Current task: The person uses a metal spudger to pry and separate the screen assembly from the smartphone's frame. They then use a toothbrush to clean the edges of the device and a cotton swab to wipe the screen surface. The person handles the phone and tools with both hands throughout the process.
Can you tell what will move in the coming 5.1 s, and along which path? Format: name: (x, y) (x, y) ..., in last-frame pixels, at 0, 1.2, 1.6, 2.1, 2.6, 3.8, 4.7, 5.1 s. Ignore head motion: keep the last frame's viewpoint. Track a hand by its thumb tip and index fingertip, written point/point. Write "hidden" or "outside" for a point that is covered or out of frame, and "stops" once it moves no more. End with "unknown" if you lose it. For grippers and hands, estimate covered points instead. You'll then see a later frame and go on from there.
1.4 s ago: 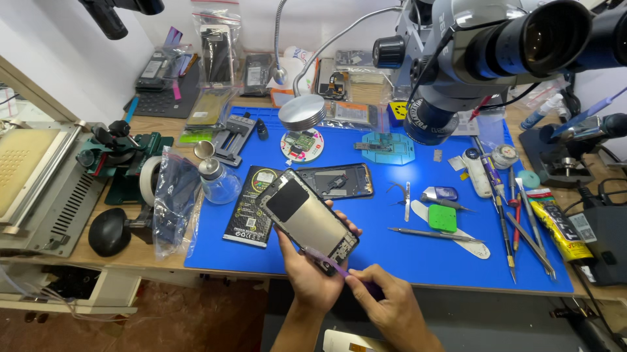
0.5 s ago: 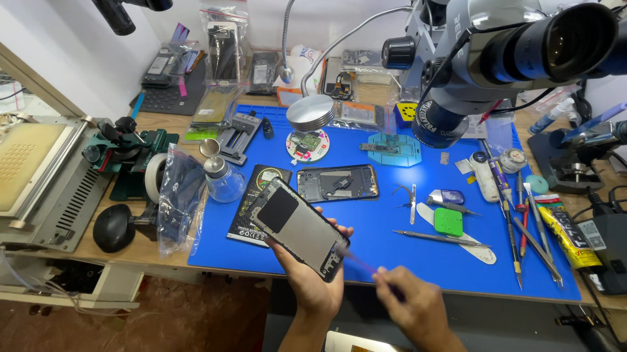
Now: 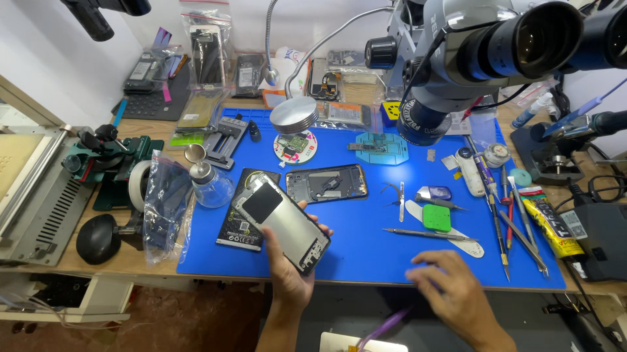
phone screen assembly with silver backplate: (284, 224) (292, 223) (291, 223) (291, 223) (292, 220) (296, 213) stops
metal spudger: (428, 235) (388, 241) (382, 238) (375, 236) (380, 231) (378, 226) (381, 227) (376, 231)
left hand: (262, 228)/(303, 203) (313, 228)/(304, 207) (312, 228)/(304, 206) (312, 228)/(305, 207) (313, 226)/(307, 206) (315, 221)/(323, 209) (315, 220)/(316, 202) (315, 221)/(321, 207)
right hand: (414, 279)/(410, 275) (349, 234)/(345, 222) (344, 233)/(339, 225) (339, 234)/(334, 225) (340, 230)/(338, 227) (339, 227)/(336, 223) (342, 225)/(338, 221) (338, 230)/(335, 222)

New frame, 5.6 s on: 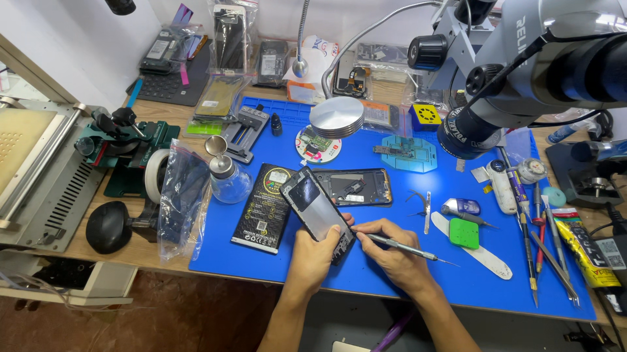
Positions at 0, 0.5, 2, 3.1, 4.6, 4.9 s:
phone screen assembly with silver backplate: (318, 215) (318, 215) (329, 249) (336, 248) (345, 248) (345, 251)
metal spudger: (405, 248) (406, 252) (411, 271) (412, 262) (368, 253) (388, 243)
left hand: (338, 226)/(345, 211) (338, 225)/(342, 208) (356, 256)/(347, 228) (361, 257)/(355, 231) (370, 264)/(380, 252) (369, 263)/(378, 251)
right hand: (360, 237)/(358, 232) (365, 241)/(364, 240) (387, 266)/(384, 269) (394, 261)/(414, 282) (370, 251)/(374, 249) (379, 245)/(378, 246)

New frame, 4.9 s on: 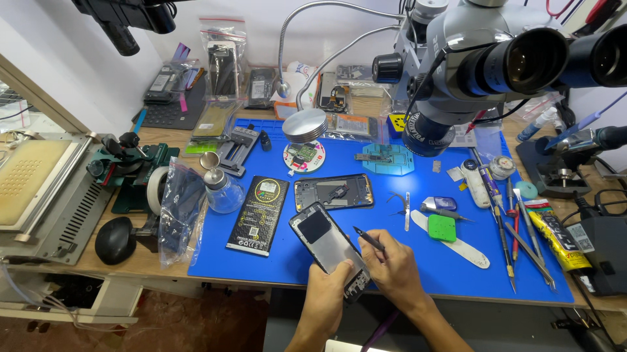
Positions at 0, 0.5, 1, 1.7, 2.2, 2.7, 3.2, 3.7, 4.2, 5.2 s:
phone screen assembly with silver backplate: (330, 250) (333, 253) (335, 253) (337, 258) (340, 262) (329, 256) (317, 242) stops
metal spudger: (371, 242) (388, 234) (353, 251) (404, 240) (383, 240) (428, 255) (404, 323) (387, 326) (386, 325) (380, 321)
left hand: (352, 259)/(361, 249) (352, 263)/(353, 240) (356, 267)/(367, 263) (356, 268)/(357, 245) (359, 274)/(368, 263) (344, 259)/(353, 259) (325, 248)/(321, 243) (322, 248)/(312, 244) stops
right hand: (362, 244)/(363, 246) (369, 248)/(365, 226) (359, 254)/(361, 249) (380, 241)/(379, 253) (369, 237)/(376, 261) (407, 235)/(380, 225) (377, 297)/(367, 278) (364, 301)/(358, 285) (365, 299)/(358, 285) (356, 288)/(345, 272)

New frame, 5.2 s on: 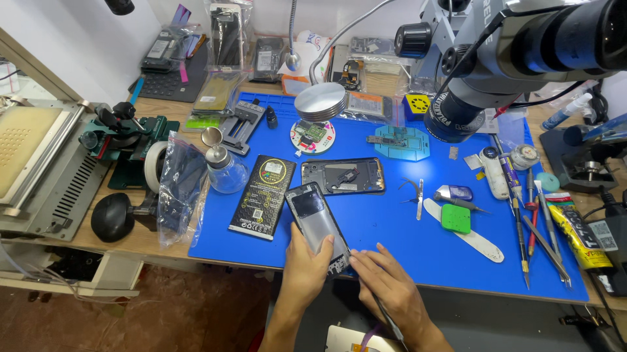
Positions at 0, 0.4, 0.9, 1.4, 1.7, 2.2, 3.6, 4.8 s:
metal spudger: (386, 312) (378, 304) (378, 302) (373, 296) (366, 279) (362, 271) (356, 245) (406, 298)
left hand: (329, 236)/(317, 229) (328, 237)/(317, 226) (329, 237)/(318, 228) (330, 236)/(319, 226) (329, 237)/(319, 223) (330, 237)/(320, 221) (332, 237)/(324, 219) (333, 237)/(325, 219)
right hand: (362, 276)/(352, 260) (354, 263)/(346, 247) (355, 264)/(346, 245) (353, 264)/(345, 243) (344, 246)/(337, 224) (338, 246)/(334, 218) (336, 215)/(327, 191) (366, 276)/(359, 264)

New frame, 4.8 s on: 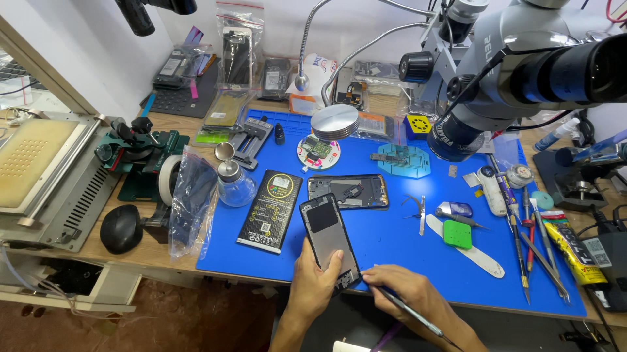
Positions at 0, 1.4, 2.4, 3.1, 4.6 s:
phone screen assembly with silver backplate: (330, 242) (330, 242) (330, 242) (329, 241) (335, 253)
purple toothbrush: (389, 335) (389, 335) (389, 335) (389, 335) (398, 303)
metal spudger: (411, 312) (385, 217) (415, 301) (443, 273) (448, 262)
left hand: (339, 251)/(331, 233) (341, 252)/(333, 230) (340, 253)/(332, 233) (338, 251)/(331, 239) (342, 260)/(342, 243)
right hand: (372, 290)/(365, 277) (345, 205)/(340, 196) (369, 282)/(362, 271) (395, 263)/(386, 271) (409, 308)/(394, 299)

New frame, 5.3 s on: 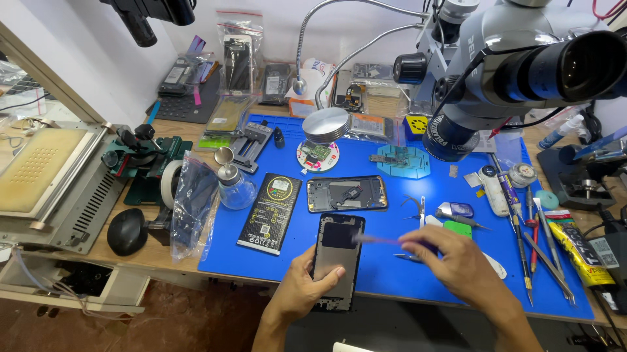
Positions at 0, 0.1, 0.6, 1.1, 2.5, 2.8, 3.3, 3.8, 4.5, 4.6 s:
phone screen assembly with silver backplate: (337, 262) (336, 261) (337, 261) (330, 253) (329, 258) (328, 257) (325, 255) (325, 252) (324, 253) (330, 262)
purple toothbrush: (394, 242) (392, 256) (389, 273) (391, 248) (408, 208) (406, 211) (409, 213) (420, 245) stops
left hand: (342, 268)/(348, 253) (341, 267)/(346, 249) (343, 266)/(347, 255) (337, 257)/(338, 238) (337, 260)/(338, 246) (336, 261)/(337, 247) (331, 256)/(332, 240) (330, 250)/(329, 235) (329, 253)/(329, 235) (334, 265)/(337, 245)
right hand: (405, 250)/(399, 245) (400, 260)/(398, 257) (393, 274)/(396, 273) (402, 256)/(399, 251) (412, 219)/(417, 216) (411, 219)/(415, 215) (414, 223)/(413, 217) (433, 242)/(429, 231) (429, 264)/(427, 255) (437, 262)/(427, 250)

